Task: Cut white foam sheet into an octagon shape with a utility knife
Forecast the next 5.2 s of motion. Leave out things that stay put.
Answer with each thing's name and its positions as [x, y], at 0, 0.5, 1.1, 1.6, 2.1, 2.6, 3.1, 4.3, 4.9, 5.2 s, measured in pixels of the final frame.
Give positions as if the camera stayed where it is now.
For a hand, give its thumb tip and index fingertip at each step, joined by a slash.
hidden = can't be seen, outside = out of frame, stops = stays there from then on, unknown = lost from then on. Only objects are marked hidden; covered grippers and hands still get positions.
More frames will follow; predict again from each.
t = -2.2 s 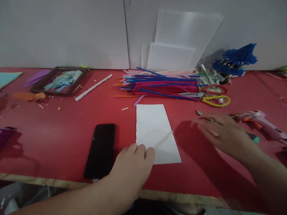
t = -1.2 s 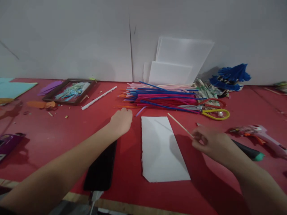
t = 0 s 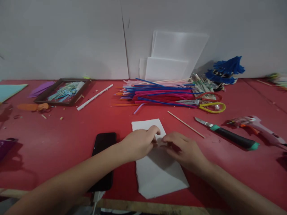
white foam sheet: [156, 158] [157, 157] [148, 142] [147, 144] stops
short wooden stick piece: [161, 144] [162, 139] hidden hidden hidden hidden hidden [159, 150] stops
left hand: [151, 142]/[158, 137] [152, 145]/[158, 142] [166, 179]/[165, 166] unknown
right hand: [166, 144]/[162, 144] [167, 143]/[160, 144] [170, 139]/[163, 139] [164, 150]/[160, 154] [162, 148]/[160, 154] [163, 149]/[160, 154] [164, 150]/[159, 153] [166, 150]/[166, 159] stops

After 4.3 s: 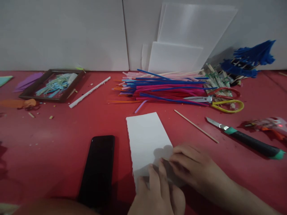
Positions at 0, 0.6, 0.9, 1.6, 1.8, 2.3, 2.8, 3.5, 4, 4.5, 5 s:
left hand: [163, 189]/[163, 183] [169, 188]/[167, 185] [167, 188]/[166, 184] [166, 189]/[164, 188] [167, 189]/[165, 188] [168, 188]/[165, 187] [167, 187]/[165, 186] [168, 187]/[166, 185] [169, 187]/[166, 185] stops

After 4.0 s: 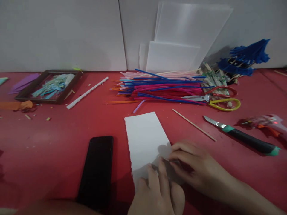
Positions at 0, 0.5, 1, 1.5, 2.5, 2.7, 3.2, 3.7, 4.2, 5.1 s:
left hand: [168, 187]/[166, 185] [170, 190]/[167, 186] [168, 189]/[166, 187] [169, 188]/[166, 183] [169, 188]/[166, 182] [168, 189]/[166, 185] [169, 189]/[165, 188] [170, 193]/[164, 187] [166, 190]/[164, 187] [170, 193]/[166, 183]

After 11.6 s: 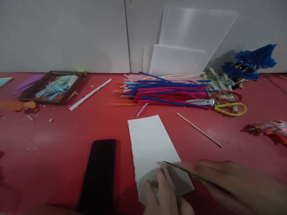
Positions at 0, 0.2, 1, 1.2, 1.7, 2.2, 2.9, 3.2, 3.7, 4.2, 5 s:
white foam sheet: [155, 155] [155, 155] [155, 155] [155, 155] [155, 155] [155, 155] [155, 155] [160, 158] [169, 172] [165, 183] [155, 180]
black and green utility knife: [213, 186] [213, 184] [216, 185] [219, 187] [228, 194] [228, 168] [238, 166] stops
right hand: [207, 180]/[183, 174] [211, 179]/[178, 176] [209, 180]/[177, 171] [213, 182]/[179, 172] [223, 190]/[187, 177] [223, 166]/[199, 158] [189, 189]/[186, 162] [186, 176]/[183, 157] [206, 166]/[191, 150] [199, 159]/[183, 145] [200, 167]/[181, 169]

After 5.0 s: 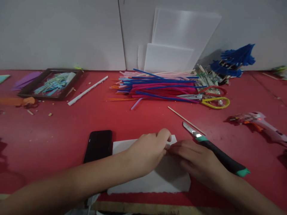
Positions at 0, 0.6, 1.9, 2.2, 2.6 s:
left hand: [161, 149]/[166, 143] [172, 175]/[172, 168] [174, 169]/[174, 159] [172, 169]/[172, 163] [171, 171]/[174, 164]
right hand: [183, 150]/[167, 153] [177, 146]/[168, 148] [173, 145]/[165, 147] [176, 144]/[168, 141] [176, 143]/[170, 144]

